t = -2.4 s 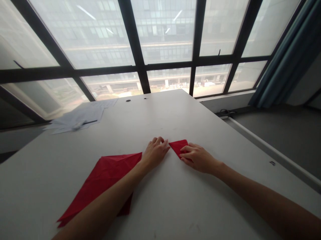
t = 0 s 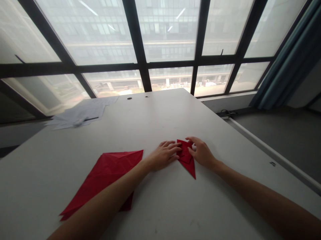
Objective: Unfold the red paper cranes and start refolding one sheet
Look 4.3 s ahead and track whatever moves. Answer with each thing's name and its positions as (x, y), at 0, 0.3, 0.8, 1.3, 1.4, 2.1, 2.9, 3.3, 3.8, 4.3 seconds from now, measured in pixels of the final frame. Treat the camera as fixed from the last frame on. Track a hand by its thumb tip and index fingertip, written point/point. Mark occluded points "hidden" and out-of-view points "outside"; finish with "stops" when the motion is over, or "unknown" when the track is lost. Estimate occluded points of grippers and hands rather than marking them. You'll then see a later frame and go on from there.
left hand: (179, 157)/(183, 151) (179, 158)/(182, 151) (179, 156)/(181, 146) (179, 157)/(182, 145) (179, 158)/(182, 145) (178, 157)/(181, 144) (178, 161)/(184, 149) (179, 162)/(186, 152) (179, 162)/(187, 153) (179, 159)/(184, 147)
right hand: (190, 147)/(185, 139) (188, 148)/(182, 146) (184, 154)/(179, 152) (188, 148)/(184, 143) (188, 149)/(184, 142) (187, 150)/(181, 151) (188, 150)/(185, 144) (185, 153)/(182, 144) (189, 150)/(185, 140) (186, 152)/(184, 147)

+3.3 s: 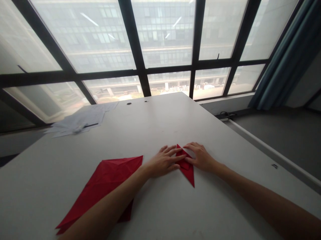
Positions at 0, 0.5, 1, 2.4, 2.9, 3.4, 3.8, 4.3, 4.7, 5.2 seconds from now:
small folded red origami paper: (185, 164) (185, 164) (186, 164) (181, 158) (180, 159) (176, 159) (175, 157) (177, 156) (182, 149) (184, 152)
left hand: (180, 167)/(187, 157) (180, 168)/(188, 157) (180, 164)/(184, 152) (173, 153)/(177, 146) (172, 153)/(176, 147) (169, 150)/(173, 151) (168, 150)/(173, 150) (170, 150)/(174, 142) (175, 154)/(177, 153) (176, 157)/(182, 154)
right hand: (186, 157)/(183, 149) (190, 154)/(186, 144) (187, 156)/(184, 152) (190, 152)/(186, 147) (190, 152)/(188, 151) (189, 155)/(183, 155) (189, 156)/(180, 156) (188, 159)/(179, 155) (190, 153)/(185, 150) (189, 153)/(184, 151)

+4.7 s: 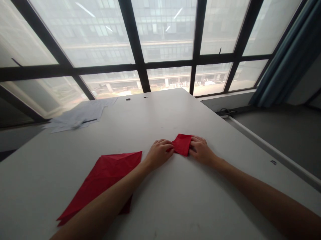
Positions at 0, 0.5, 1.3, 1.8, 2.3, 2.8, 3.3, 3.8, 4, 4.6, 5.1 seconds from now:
small folded red origami paper: (182, 145) (183, 148) (184, 149) (186, 150) (187, 149) (183, 150) (181, 149) (179, 148) (180, 148) (180, 147) (181, 146)
left hand: (174, 150)/(176, 149) (175, 153)/(181, 150) (175, 156)/(182, 151) (175, 156)/(183, 151) (175, 156)/(182, 152) (176, 157)/(182, 152) (177, 157)/(181, 155) (176, 154)/(176, 135) (177, 155)/(178, 146) (176, 153)/(172, 152) (174, 150)/(177, 145)
right hand: (189, 149)/(184, 146) (189, 149)/(183, 147) (188, 152)/(182, 146) (192, 153)/(185, 150) (189, 154)/(183, 150) (187, 152)/(182, 148) (188, 160)/(183, 161) (185, 154)/(181, 150) (185, 154)/(182, 151) (187, 149)/(185, 148) (190, 145)/(187, 138)

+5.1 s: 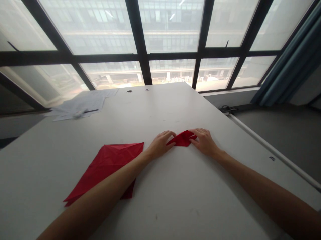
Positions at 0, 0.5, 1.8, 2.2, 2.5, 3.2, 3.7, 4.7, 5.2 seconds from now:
small folded red origami paper: (182, 139) (183, 140) (181, 141) (182, 140) (183, 142) (184, 144) (183, 144) (191, 155) (186, 155)
left hand: (176, 143)/(178, 138) (175, 140)/(179, 136) (175, 141)/(170, 131) (178, 140)/(177, 123) (181, 149)/(182, 135) (181, 152)/(184, 138) (168, 134)/(166, 126) (177, 140)/(175, 125) (178, 136)/(181, 139)
right hand: (191, 138)/(188, 132) (195, 141)/(186, 134) (187, 146)/(188, 144) (187, 146)/(188, 144) (187, 143)/(189, 145) (186, 149)/(183, 136) (187, 150)/(183, 137) (191, 148)/(187, 145) (183, 146)/(181, 144)

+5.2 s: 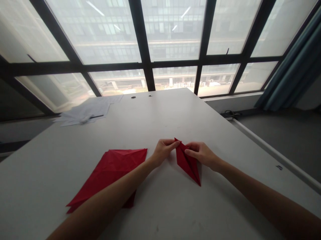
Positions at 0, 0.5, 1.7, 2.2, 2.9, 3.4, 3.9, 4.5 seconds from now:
small folded red origami paper: (188, 162) (184, 158) (190, 150) (187, 150) (188, 148) (188, 147) (188, 148) (190, 145)
left hand: (180, 142)/(183, 146) (176, 138)/(177, 141) (185, 154)/(191, 146) (182, 151)/(187, 144) (186, 164)/(188, 146) (186, 165)/(191, 152) (186, 161)/(191, 147) (185, 162)/(187, 145)
right hand: (185, 153)/(183, 151) (183, 159)/(183, 156) (192, 144)/(195, 144) (193, 148)/(188, 148) (191, 152)/(190, 139) (196, 144)/(192, 133) (189, 154)/(186, 141) (194, 148)/(194, 137)

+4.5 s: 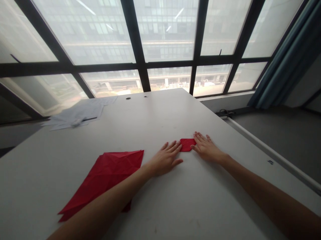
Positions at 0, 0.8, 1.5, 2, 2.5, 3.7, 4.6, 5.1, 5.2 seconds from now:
left hand: (182, 161)/(184, 145) (181, 157)/(179, 142) (180, 155)/(185, 147) (180, 155)/(185, 150) (179, 154)/(184, 151) (177, 151)/(180, 153) (174, 153)/(185, 148) (181, 156)/(186, 147) (182, 158)/(187, 148)
right hand: (190, 147)/(190, 136) (189, 148)/(188, 136) (187, 151)/(185, 139) (200, 132)/(196, 125) (192, 145)/(186, 146) (188, 149)/(186, 148) (195, 141)/(187, 141) (184, 156)/(180, 142) (184, 157)/(180, 142)

